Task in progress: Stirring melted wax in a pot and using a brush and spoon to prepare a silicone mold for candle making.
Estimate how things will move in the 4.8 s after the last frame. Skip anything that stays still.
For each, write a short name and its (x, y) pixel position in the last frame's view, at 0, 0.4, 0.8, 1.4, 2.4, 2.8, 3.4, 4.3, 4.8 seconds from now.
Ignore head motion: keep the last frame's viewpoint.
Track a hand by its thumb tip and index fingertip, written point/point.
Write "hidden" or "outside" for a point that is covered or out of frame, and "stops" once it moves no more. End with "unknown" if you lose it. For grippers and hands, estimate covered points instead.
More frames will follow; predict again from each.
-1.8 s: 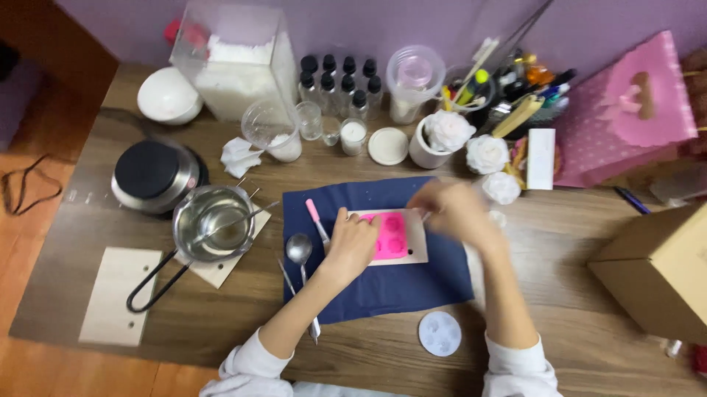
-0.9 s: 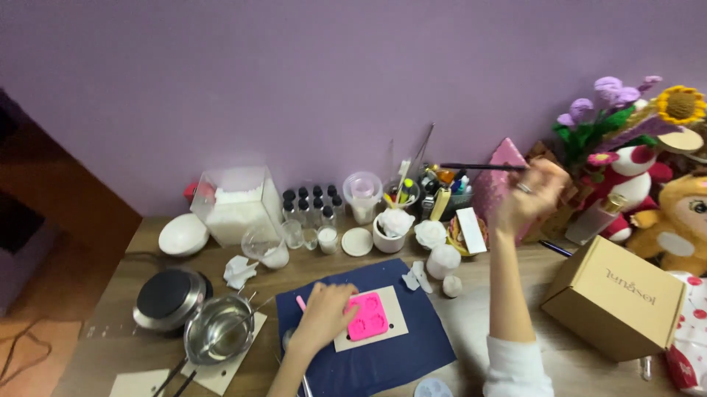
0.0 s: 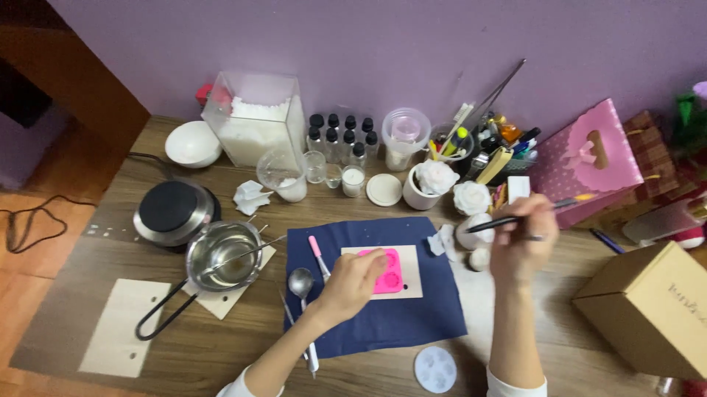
black paintbrush with orange bristles: (528, 213) (470, 243) (436, 268) (448, 276) (433, 289) (400, 300) (553, 202) hidden hidden
left hand: (386, 258)/(384, 271) (408, 285)/(401, 275) (384, 298)/(386, 288) (384, 303)/(385, 298) (379, 295)/(381, 258) (356, 245)/(367, 241) (389, 243)/(383, 205) (356, 281)/(358, 268) (360, 288)/(360, 291)
right hand: (548, 205)/(518, 214) (484, 232)/(465, 248) (448, 263)/(439, 269) (461, 277)/(449, 280) (422, 289)/(410, 286) (388, 307)/(377, 296) (532, 182)/(516, 193) (516, 129)/(515, 131) (349, 248)/(349, 247)

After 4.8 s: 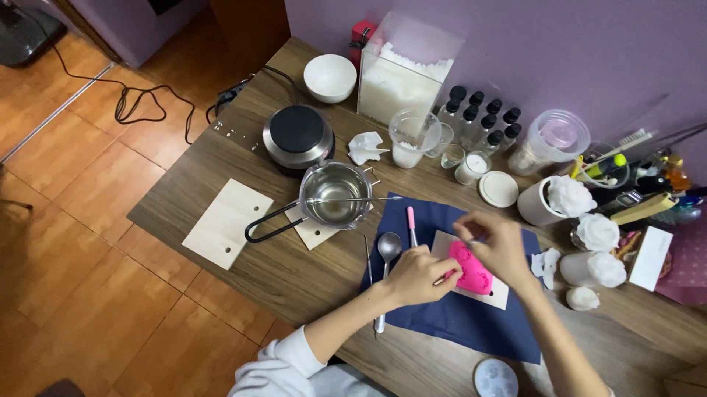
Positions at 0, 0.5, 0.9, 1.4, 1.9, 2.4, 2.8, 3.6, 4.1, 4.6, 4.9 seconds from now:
thin metal stirring rod: (356, 200) (356, 200) (346, 191) (362, 191) (361, 189) (361, 190) (359, 180) (345, 181) stops
left hand: (456, 271)/(454, 274) (456, 288)/(448, 291) (435, 270)/(426, 274) (289, 229)/(246, 219) (295, 228)/(250, 212) (293, 226)/(254, 212) (291, 225)/(255, 212) (289, 225)/(251, 209) (278, 226)/(242, 211) stops
right hand: (454, 228)/(454, 227) (396, 223)/(399, 204) (361, 184)/(358, 185) (368, 179)/(378, 184) (368, 173)/(376, 186) (362, 179)/(374, 191) (365, 171)/(374, 182) (354, 181)/(352, 183) stops

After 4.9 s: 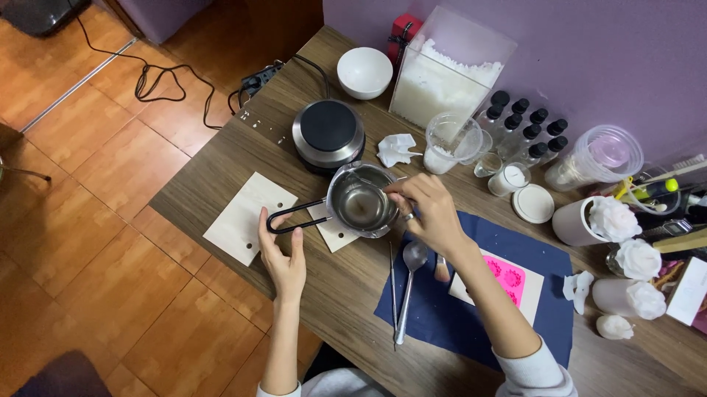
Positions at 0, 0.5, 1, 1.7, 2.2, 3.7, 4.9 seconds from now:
thin metal stirring rod: (378, 187) (377, 188) (377, 195) (388, 195) (392, 195) (388, 198) (385, 205)
left hand: (298, 228)/(264, 208) (297, 228)/(265, 208) (298, 227)/(265, 208) (294, 227)/(266, 207) (292, 230)/(279, 225) (324, 239)/(295, 225) (320, 240)/(297, 233)
right hand: (390, 193)/(386, 194) (389, 193)/(386, 196) (383, 196)/(382, 199) (394, 194)/(396, 200) (399, 191)/(406, 206) (393, 196)/(401, 211) (392, 199)/(388, 209)

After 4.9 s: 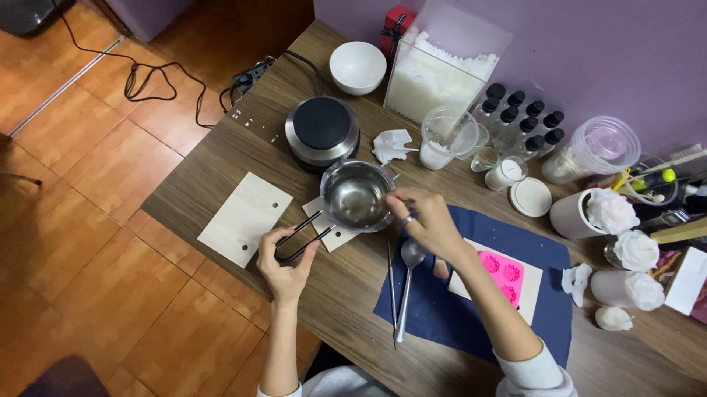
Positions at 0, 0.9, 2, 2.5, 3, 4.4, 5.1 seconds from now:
thin metal stirring rod: (381, 203) (375, 202) (370, 204) (369, 205) (380, 195) (374, 195) (378, 186)
left hand: (316, 239)/(292, 233) (294, 237)/(284, 229) (305, 238)/(282, 226) (299, 236)/(281, 226) stops
right hand: (388, 196)/(384, 207) (378, 199)/(381, 210) (373, 204)/(384, 214) (373, 204)/(382, 216) (385, 193)/(397, 206) (375, 193)/(384, 209) (383, 178)/(390, 194)

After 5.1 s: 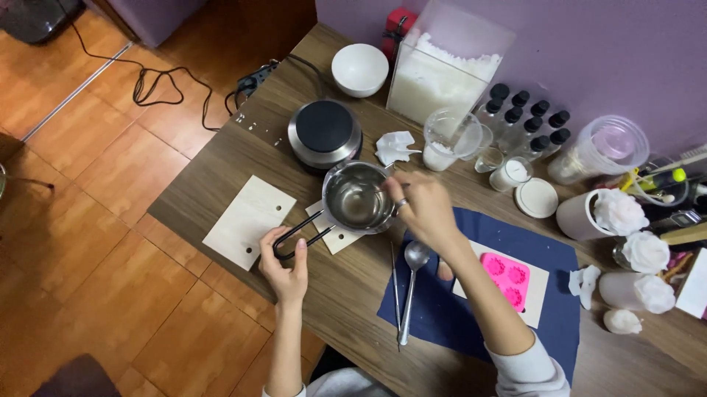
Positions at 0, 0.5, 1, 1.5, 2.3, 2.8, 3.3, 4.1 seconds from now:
thin metal stirring rod: (381, 189) (388, 192) (381, 192) (379, 192) (368, 199) (369, 201) (373, 198) (382, 190)
right hand: (386, 180)/(393, 197) (393, 180)/(399, 196) (387, 186)/(394, 200) (383, 189)/(390, 199) (371, 200)/(379, 214) (371, 200)/(375, 211) (376, 196)/(374, 201) (430, 242)/(438, 240)

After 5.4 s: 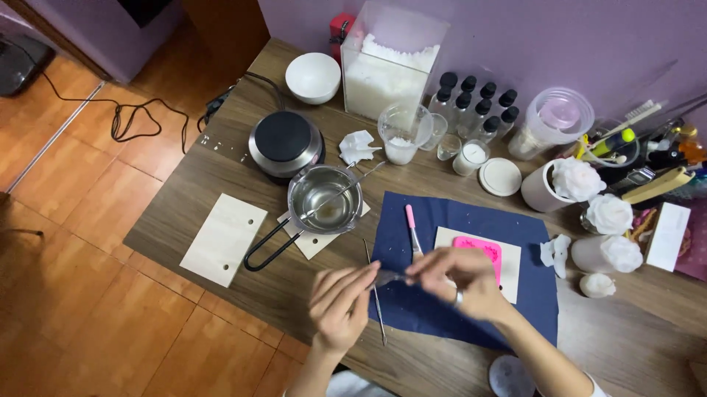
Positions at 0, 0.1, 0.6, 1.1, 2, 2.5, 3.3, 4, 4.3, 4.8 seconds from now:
metal spoon: (425, 281) (427, 298) (413, 315) (416, 303) (370, 283) (365, 266) (364, 271) (367, 272) stops
pink-handled makeup brush: (413, 234) (413, 234) (413, 234) (413, 234) (416, 236) (426, 218) (425, 225) (425, 211) (412, 244) (425, 213)
left hand: (369, 276)/(374, 274) (354, 280)/(358, 283) (343, 261)/(336, 261) (356, 267)/(379, 250) (378, 262)/(396, 265) (374, 255)/(391, 252) (376, 258)/(391, 262) (379, 260)/(393, 268) stops
right hand: (425, 282)/(425, 283) (421, 307)/(418, 305) (413, 325)/(413, 325) (416, 311)/(416, 310) (413, 217)/(430, 219) (435, 194)/(432, 202) (439, 223)/(439, 225) (434, 209)/(437, 211) (416, 235)/(418, 240) (434, 207)/(435, 207)

